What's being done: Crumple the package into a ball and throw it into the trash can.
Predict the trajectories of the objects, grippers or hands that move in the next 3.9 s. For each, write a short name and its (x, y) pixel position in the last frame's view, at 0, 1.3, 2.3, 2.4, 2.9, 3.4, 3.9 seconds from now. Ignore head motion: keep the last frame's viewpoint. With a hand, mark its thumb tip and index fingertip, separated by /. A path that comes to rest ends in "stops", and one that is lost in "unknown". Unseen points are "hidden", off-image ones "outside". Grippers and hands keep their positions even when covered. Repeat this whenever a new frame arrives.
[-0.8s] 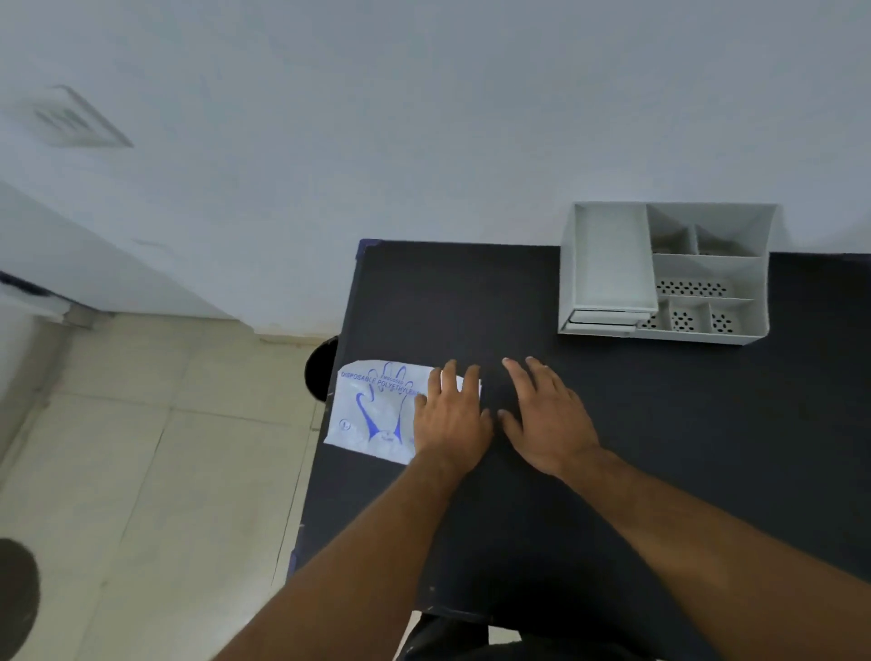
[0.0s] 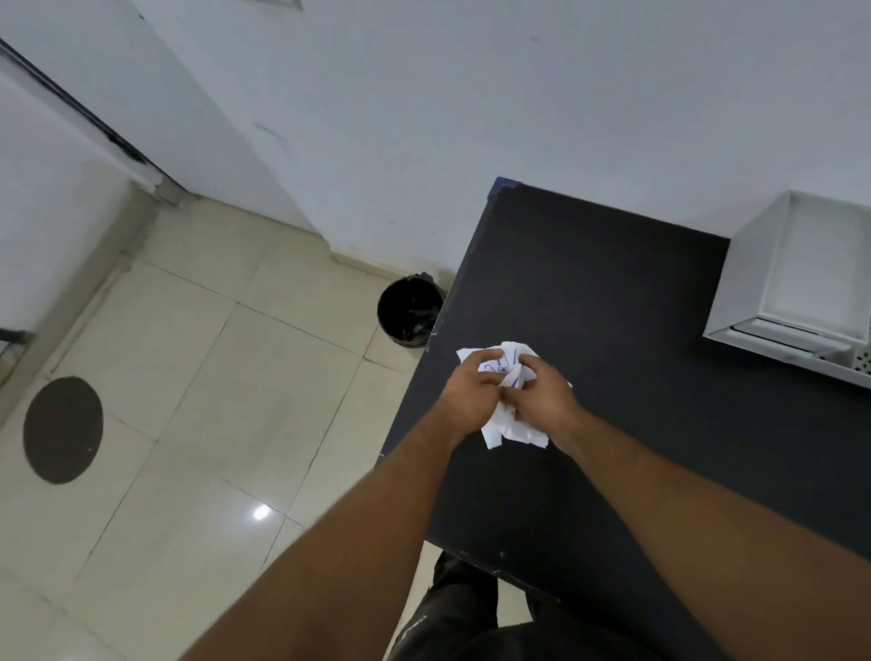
white package with blue print: (508, 388) (493, 336) (232, 268) (235, 262) (281, 249) (354, 269) (398, 294)
left hand: (497, 387)/(505, 357) (482, 341)/(498, 336) (242, 266)/(259, 268) (238, 267)/(256, 267) (297, 255)/(304, 255) (360, 279)/(366, 278) (379, 293)/(379, 292)
right hand: (494, 387)/(501, 370) (497, 335)/(486, 325) (260, 266)/(263, 254) (268, 261)/(274, 252) (294, 266)/(293, 272) (362, 282)/(370, 276) (409, 309)/(406, 310)

